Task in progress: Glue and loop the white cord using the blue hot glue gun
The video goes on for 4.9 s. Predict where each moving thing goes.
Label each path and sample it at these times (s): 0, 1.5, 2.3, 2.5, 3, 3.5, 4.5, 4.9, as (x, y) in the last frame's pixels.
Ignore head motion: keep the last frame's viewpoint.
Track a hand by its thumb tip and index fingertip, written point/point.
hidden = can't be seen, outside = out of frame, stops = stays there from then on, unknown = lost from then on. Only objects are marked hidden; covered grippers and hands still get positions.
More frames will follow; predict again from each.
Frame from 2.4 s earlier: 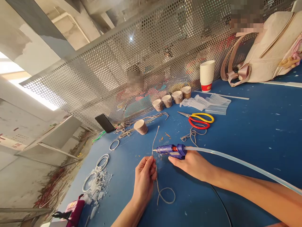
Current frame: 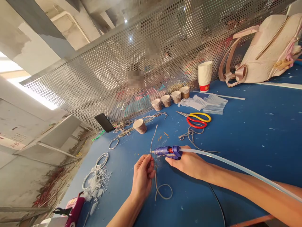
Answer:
blue hot glue gun: (170, 152) (169, 153) (170, 152) (170, 154) (170, 153) (170, 153) (175, 141) (174, 142)
white cord: (156, 175) (156, 176) (156, 176) (156, 176) (155, 176) (156, 176) (153, 189) (155, 163)
left hand: (152, 154)/(150, 162) (152, 154)/(150, 162) (151, 155)/(149, 162) (151, 155)/(149, 162) (151, 155)/(149, 162) (151, 155)/(149, 163) (150, 161)/(153, 170) (153, 168)/(157, 178)
right hand: (168, 156)/(171, 165) (168, 158)/(171, 165) (168, 157)/(172, 166) (168, 158)/(172, 167) (168, 158)/(172, 167) (168, 158)/(172, 167) (185, 162)/(187, 165) (152, 174)/(150, 169)

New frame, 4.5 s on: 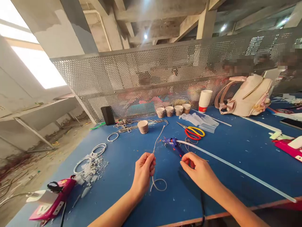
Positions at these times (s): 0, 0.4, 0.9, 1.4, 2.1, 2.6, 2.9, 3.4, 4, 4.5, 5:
white cord: (153, 178) (158, 156) (159, 157) (160, 159) (161, 160) (158, 160) (157, 176) (145, 175) (144, 181) (147, 184) (147, 183)
left hand: (155, 154)/(154, 163) (157, 160)/(157, 169) (158, 160)/(160, 168) (156, 159)/(159, 164) (155, 159)/(158, 163) (155, 162)/(155, 167) (154, 177)/(154, 181) (139, 179)/(139, 188) (139, 180)/(139, 184) (143, 190)/(145, 193) (142, 188)/(146, 189)
right hand: (181, 162)/(182, 165) (155, 164)/(153, 161) (157, 163)/(160, 165) (161, 164)/(163, 166) (163, 168)/(166, 172) (161, 164)/(164, 167) (154, 167)/(158, 169) (149, 177)/(149, 182) (147, 194)/(143, 200) (149, 195)/(150, 200) (148, 196)/(153, 202)

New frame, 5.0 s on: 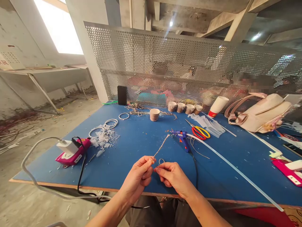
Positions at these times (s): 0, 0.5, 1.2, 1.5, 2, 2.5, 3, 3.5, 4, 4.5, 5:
white cord: (155, 158) (153, 158) (159, 162) (159, 160) (162, 162) (161, 158) (161, 158) (162, 159) (162, 161) (161, 161) (159, 159)
left hand: (153, 160)/(153, 163) (152, 158)/(150, 165) (159, 163)/(155, 171) (158, 163)/(155, 169) (162, 165)/(158, 171) (160, 161)/(156, 167) (161, 162)/(155, 168) (162, 162)/(156, 168) (161, 164)/(158, 169) (156, 163)/(156, 167) (157, 164)/(158, 165)
right hand: (155, 168)/(156, 174) (165, 159)/(162, 158) (167, 144)/(164, 149) (167, 145)/(164, 150) (166, 147)/(163, 154) (160, 166)/(157, 166) (160, 164)/(159, 165) (162, 165)/(163, 168) (164, 164)/(165, 168) (164, 165)/(166, 167) (164, 166)/(163, 171)

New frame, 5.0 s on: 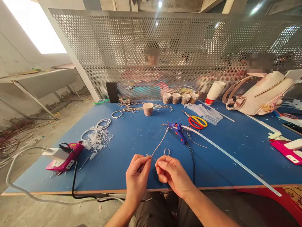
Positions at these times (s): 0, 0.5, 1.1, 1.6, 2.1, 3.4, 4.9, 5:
blue hot glue gun: (177, 129) (177, 129) (177, 129) (177, 129) (178, 129) (183, 153) (182, 155) (181, 157)
white cord: (153, 156) (154, 157) (156, 164) (154, 160) (157, 156) stops
left hand: (151, 161)/(152, 162) (150, 162)/(154, 160) (153, 162)/(153, 165) (152, 158)/(153, 161) (153, 155)/(152, 158) (158, 154)/(157, 157) stops
right hand: (157, 163)/(157, 168) (152, 162)/(150, 165) (162, 182)/(153, 182) (158, 173)/(157, 185) (181, 136)/(181, 133) (178, 159)/(181, 166) (176, 160)/(186, 168) (176, 162)/(186, 169)

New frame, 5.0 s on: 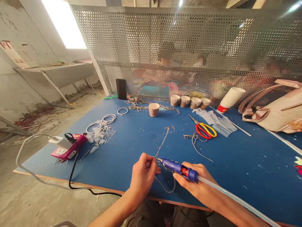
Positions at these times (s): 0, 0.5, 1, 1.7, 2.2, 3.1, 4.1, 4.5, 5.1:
blue hot glue gun: (181, 170) (181, 171) (181, 169) (179, 169) (178, 170) (177, 175) (180, 168) (178, 171) (177, 169)
right hand: (175, 172)/(185, 182) (176, 173)/(184, 181) (180, 170)/(186, 180) (179, 170)/(187, 179) (177, 171)/(185, 179) (178, 175)/(183, 184) (181, 172)/(176, 182) (179, 172)/(183, 192) (177, 173)/(185, 194)

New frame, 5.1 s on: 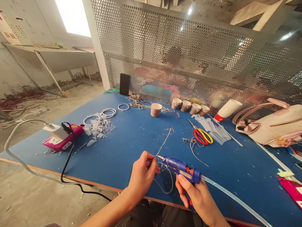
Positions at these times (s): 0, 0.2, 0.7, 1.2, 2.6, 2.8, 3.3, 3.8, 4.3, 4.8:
right hand: (178, 174)/(183, 196) (178, 175)/(185, 198) (178, 175)/(185, 199) (178, 177)/(184, 201) (178, 178)/(183, 201) (177, 177)/(183, 200) (177, 179)/(177, 194) (176, 177)/(184, 200) (177, 178)/(183, 201) (177, 181)/(176, 194)

